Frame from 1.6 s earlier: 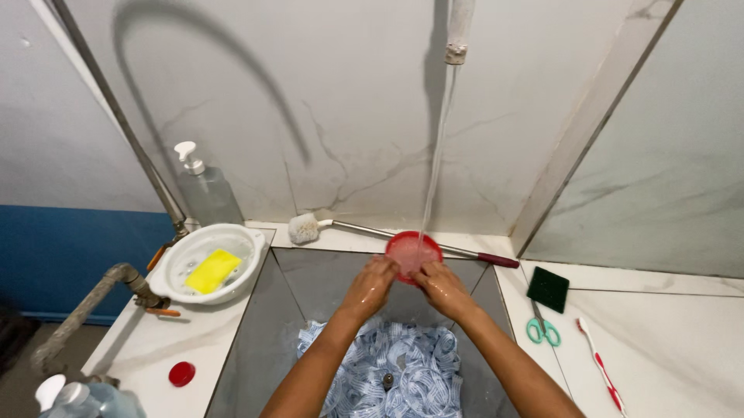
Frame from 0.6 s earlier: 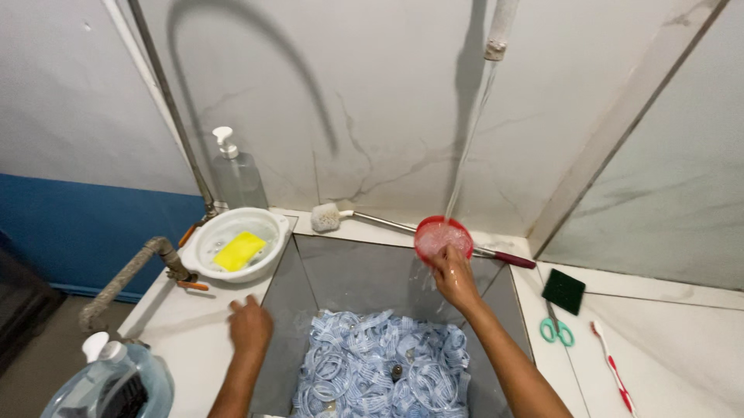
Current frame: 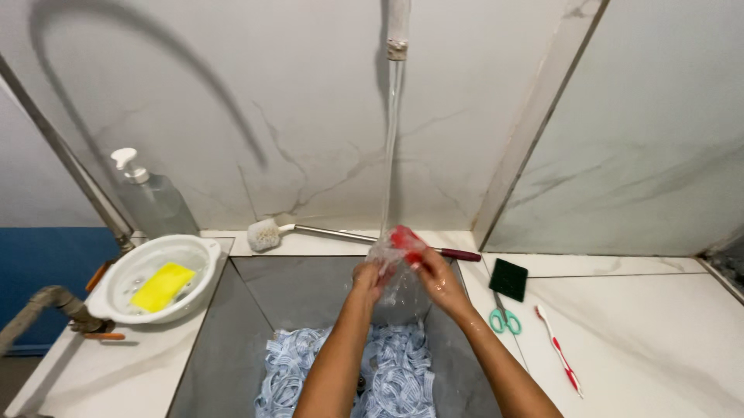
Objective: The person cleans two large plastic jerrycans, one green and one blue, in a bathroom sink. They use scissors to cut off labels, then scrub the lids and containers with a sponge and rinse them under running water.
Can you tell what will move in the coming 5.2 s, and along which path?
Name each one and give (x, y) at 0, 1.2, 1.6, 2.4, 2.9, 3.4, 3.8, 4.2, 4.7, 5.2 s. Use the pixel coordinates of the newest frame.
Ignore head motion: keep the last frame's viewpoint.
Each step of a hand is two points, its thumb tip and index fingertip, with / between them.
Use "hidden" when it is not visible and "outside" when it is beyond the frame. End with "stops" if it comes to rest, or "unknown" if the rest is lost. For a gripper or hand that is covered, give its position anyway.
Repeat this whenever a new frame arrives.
large red lid: (408, 243) (403, 267) (527, 390) outside outside stops
small red cap: hidden (369, 267) (483, 288) outside outside outside outside outside outside outside
left hand: (382, 255)/(384, 253) (370, 256)/(374, 256) (437, 313)/(426, 307) outside outside outside outside outside outside outside
right hand: (418, 265)/(414, 254) (417, 267)/(415, 258) (555, 378)/(546, 381) outside outside outside outside outside outside outside

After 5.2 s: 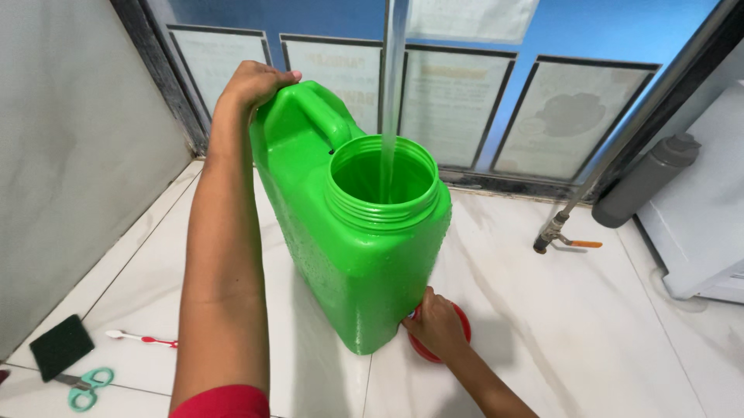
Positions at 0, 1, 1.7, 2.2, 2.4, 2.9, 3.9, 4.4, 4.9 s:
mint-handled scissors: (85, 385) (85, 385) (85, 385) (85, 385) (85, 385) (85, 385) (104, 350) outside outside
left hand: (299, 76)/(289, 85) (229, 367)/(235, 352) outside unknown
right hand: (401, 316)/(417, 295) (280, 405)/(296, 402) outside unknown

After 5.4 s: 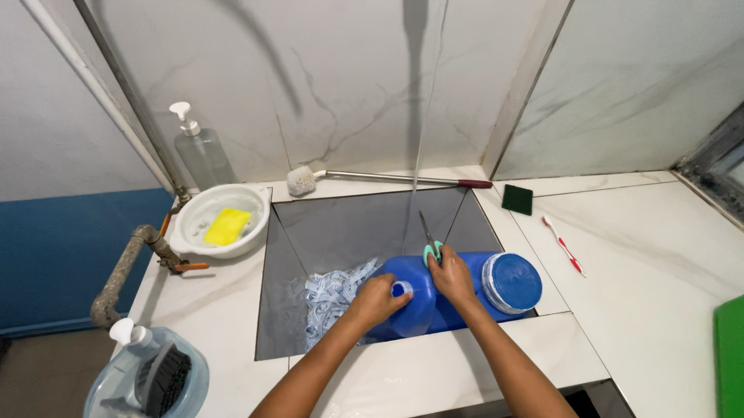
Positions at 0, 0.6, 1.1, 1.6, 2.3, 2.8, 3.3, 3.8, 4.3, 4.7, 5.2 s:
small blue cap: (401, 290) (392, 275) (440, 276) (436, 269) (345, 271) (321, 270) (318, 274) (313, 267) (302, 263) (300, 247) (277, 281)
mint-handled scissors: (430, 244) (437, 241) (506, 302) (480, 315) (352, 272) (307, 280) (333, 254) (352, 239) (290, 257) (327, 231) (386, 191)
small plastic cap seal: (403, 287) (392, 273) (443, 274) (438, 267) (346, 272) (321, 268) (322, 272) (314, 265) (322, 257) (328, 252) (369, 206)
left hand: (412, 294)/(394, 287) (405, 276)/(385, 272) (451, 283)/(450, 276) (442, 276)/(442, 263) (358, 277)/(358, 269) (321, 277)/(321, 266) (326, 287)/(314, 270) (319, 278)/(314, 270) (310, 268)/(300, 258) (305, 255)/(299, 248) (286, 271)/(276, 277)
right hand: (429, 254)/(439, 254) (434, 253)/(441, 249) (481, 299)/(478, 307) (474, 309)/(459, 334) (362, 277)/(366, 259) (330, 282)/(334, 268) (338, 257)/(344, 253) (356, 247)/(357, 244) (320, 263)/(319, 251) (340, 242)/(345, 234) (386, 204)/(389, 200)

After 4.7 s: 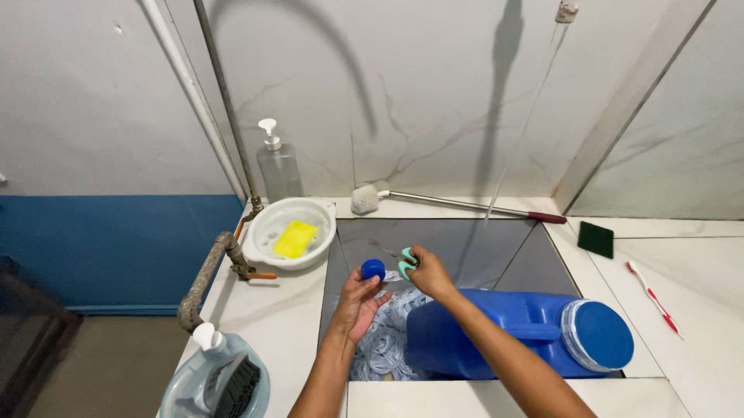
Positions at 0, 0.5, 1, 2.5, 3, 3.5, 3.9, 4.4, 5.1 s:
blue jerrycan: (509, 334) (509, 334) (509, 334) (387, 339) (381, 339) (395, 344) stops
large blue lid: (601, 336) (601, 336) (601, 336) (447, 342) (439, 347) (469, 307) (510, 277) (515, 281) (483, 242)
small blue cap: (372, 271) (340, 299) hidden (309, 324) stops
mint-handled scissors: (403, 259) (458, 221) (540, 252) (495, 340) (455, 270) (531, 321) (565, 288) (573, 241) (542, 225)
large white printed plastic seal band: (568, 337) (568, 337) (568, 337) (447, 308) (465, 355) (466, 269) (493, 249) (496, 257) (478, 273)
small plastic cap seal: (392, 276) (432, 232) hidden hidden hidden hidden hidden hidden hidden
left hand: (376, 279)/(370, 271) (349, 290)/(338, 294) (323, 311)/(300, 312) (452, 327)/(425, 318) (441, 338)/(422, 294) (469, 284)/(466, 279) (514, 267)/(508, 256) (522, 263)/(516, 255) (464, 256)/(448, 240)
right hand: (405, 267)/(411, 260) (451, 231)/(454, 227) (528, 259)/(530, 264) (488, 325)/(478, 314) (448, 267)/(438, 273) (535, 305)/(510, 339) (547, 282)/(531, 304) (537, 262)/(539, 249) (523, 240)/(530, 238)

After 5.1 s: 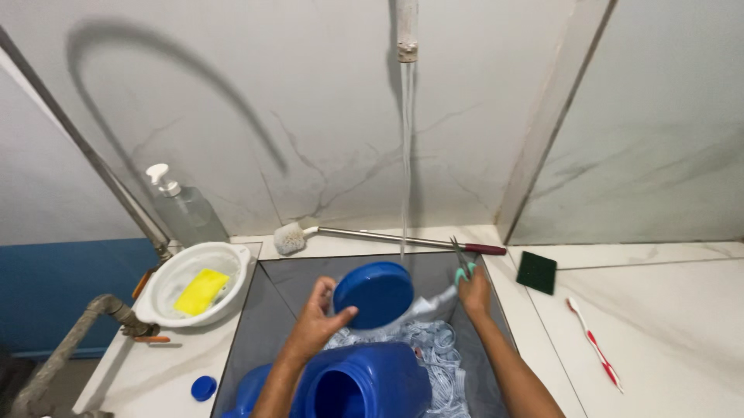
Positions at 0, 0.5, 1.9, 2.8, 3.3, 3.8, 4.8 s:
large blue lid: (373, 295) (371, 281) (282, 316) (345, 305) (315, 303) (314, 282) (199, 355)
mint-handled scissors: (463, 265) (525, 305) hidden (552, 323) stops
yellow sponge: (201, 291) (201, 291) (201, 273) (292, 282) (304, 262) (346, 253) (251, 273)
large white printed plastic seal band: (427, 304) (463, 348) stops
left hand: (355, 310)/(342, 291) (363, 281)/(359, 275) (279, 314)/(288, 309) (309, 283)/(334, 279) (287, 280)/(326, 276) (286, 272)/(300, 275) (237, 355)/(211, 332)
right hand: (462, 273)/(469, 271) (522, 312)/(532, 305) (183, 290)/(202, 268) (312, 274)/(317, 277) (308, 272)/(312, 264) (339, 251)/(344, 265) (270, 273)/(272, 267)

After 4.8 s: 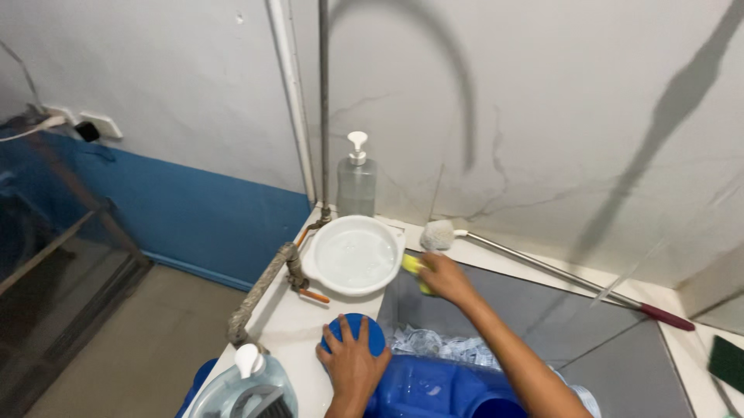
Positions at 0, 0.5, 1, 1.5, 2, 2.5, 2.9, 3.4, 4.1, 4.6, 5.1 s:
blue jerrycan: (448, 391) (435, 387) (559, 380) (540, 374) (537, 362) (505, 344) (476, 339) (477, 333) (479, 337) (538, 347) (570, 359)
large blue lid: (353, 336) (319, 341) stops
yellow sponge: (415, 268) (397, 232) (456, 253) (518, 276) (530, 310) (451, 374) (445, 417) (442, 347) (488, 309) (539, 313) (556, 351)
left hand: (387, 347)/(363, 315) (432, 410)/(431, 382) (560, 371)/(532, 350) (491, 353)/(460, 341) (487, 325)/(466, 332) (430, 311)/(412, 314) (401, 311)/(386, 320) (400, 316)/(385, 326) (396, 317)/(381, 328) (444, 334)/(437, 344) (479, 341)/(465, 339)
right hand: (424, 271)/(423, 264) (395, 243)/(397, 224) (553, 337)/(552, 330) (528, 280)/(519, 274) (531, 327)/(538, 308) (453, 393)/(449, 368) (429, 365)/(426, 345) (455, 350)/(454, 331) (487, 313)/(483, 308) (550, 318)/(541, 307) (573, 365)/(558, 352)

